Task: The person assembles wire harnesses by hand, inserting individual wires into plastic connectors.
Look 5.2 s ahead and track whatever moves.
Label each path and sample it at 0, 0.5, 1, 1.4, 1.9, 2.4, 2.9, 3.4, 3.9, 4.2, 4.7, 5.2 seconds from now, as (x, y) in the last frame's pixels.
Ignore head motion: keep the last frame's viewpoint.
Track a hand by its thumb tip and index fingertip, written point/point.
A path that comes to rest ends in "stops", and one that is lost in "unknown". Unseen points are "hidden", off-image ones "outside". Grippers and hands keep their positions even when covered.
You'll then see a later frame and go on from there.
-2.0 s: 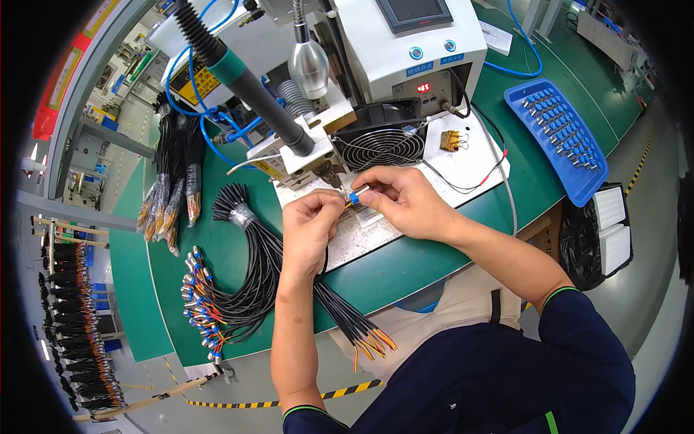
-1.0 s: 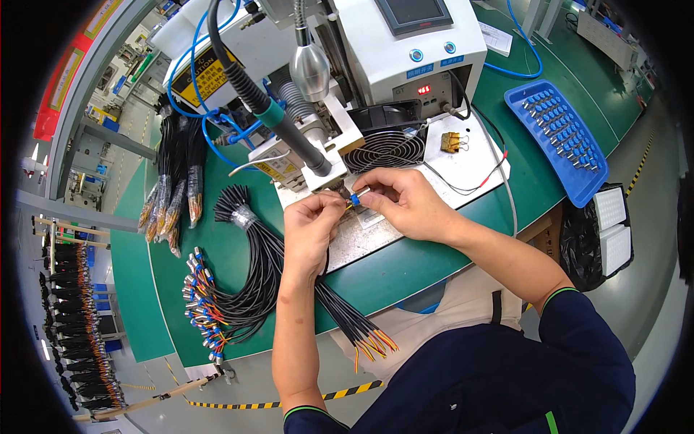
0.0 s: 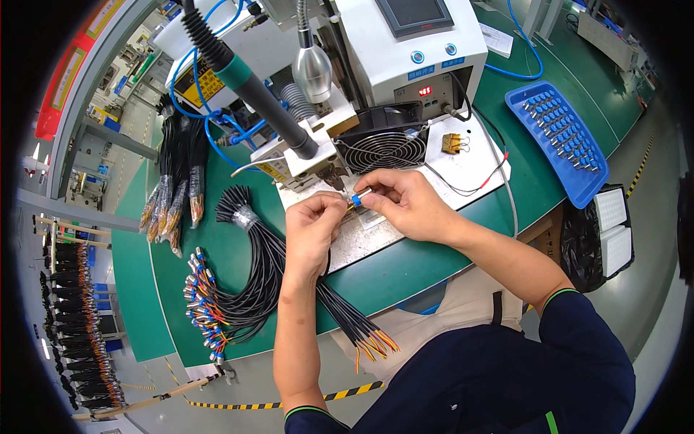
blue and silver connector: (360, 199) (363, 199) (382, 249) (192, 288) hidden hidden hidden hidden hidden hidden hidden hidden
black cable with colored wire ends: (329, 263) (330, 266) (331, 316) (232, 326) hidden hidden hidden hidden hidden hidden hidden hidden
black cable with colored wire ends: hidden hidden hidden hidden (324, 316) (310, 319) (336, 308) (337, 295) (340, 275) (341, 273) (350, 280) (341, 280)
blue and silver connector: hidden hidden hidden hidden hidden (612, 178) (588, 167) (587, 161) (497, 193) (436, 240) (409, 233) (420, 236)
left hand: (340, 205)/(344, 208) (337, 211)/(343, 215) (357, 283)/(356, 286) (187, 299)/(191, 297) (309, 297)/(300, 299) (317, 351)/(326, 336) (377, 276)/(377, 266) (384, 256)/(387, 247) (359, 237)/(367, 243) (359, 234)/(361, 241) (370, 236)/(373, 239) (352, 239)/(364, 237)
right hand: (362, 202)/(356, 194) (367, 205)/(358, 194) (390, 253)/(377, 242) (402, 270)/(389, 249) (411, 271)/(403, 252) (457, 243)/(453, 220) (575, 170)/(581, 161) (582, 159)/(587, 157) (471, 195)/(469, 179) (411, 240)/(400, 228) (383, 239)/(376, 222) (375, 236)/(374, 233)

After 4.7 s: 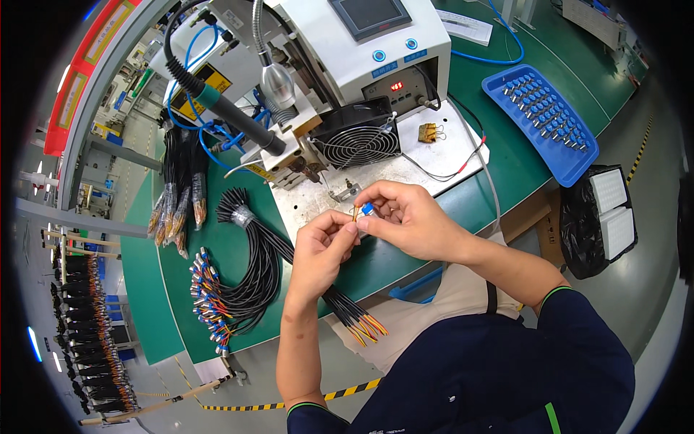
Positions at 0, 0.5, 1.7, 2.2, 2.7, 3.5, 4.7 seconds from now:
black cable with colored wire ends: (334, 265) (327, 266) (329, 240) (321, 242) (318, 242) (317, 244) (308, 250)
blue and silver connector: (368, 210) (378, 213) (373, 199) (366, 202) (363, 201) (363, 206) (335, 176)
left hand: (351, 223)/(354, 226) (335, 227)/(347, 225) (321, 208)/(326, 214) (309, 213)/(314, 213) (311, 212)/(311, 219) (312, 214)/(315, 219) (320, 204)/(325, 203)
right hand: (362, 225)/(356, 210) (354, 223)/(354, 220) (367, 218)/(351, 195) (364, 226)/(354, 196) (364, 230)/(361, 200) (381, 194)/(356, 220) (349, 189)/(341, 181)

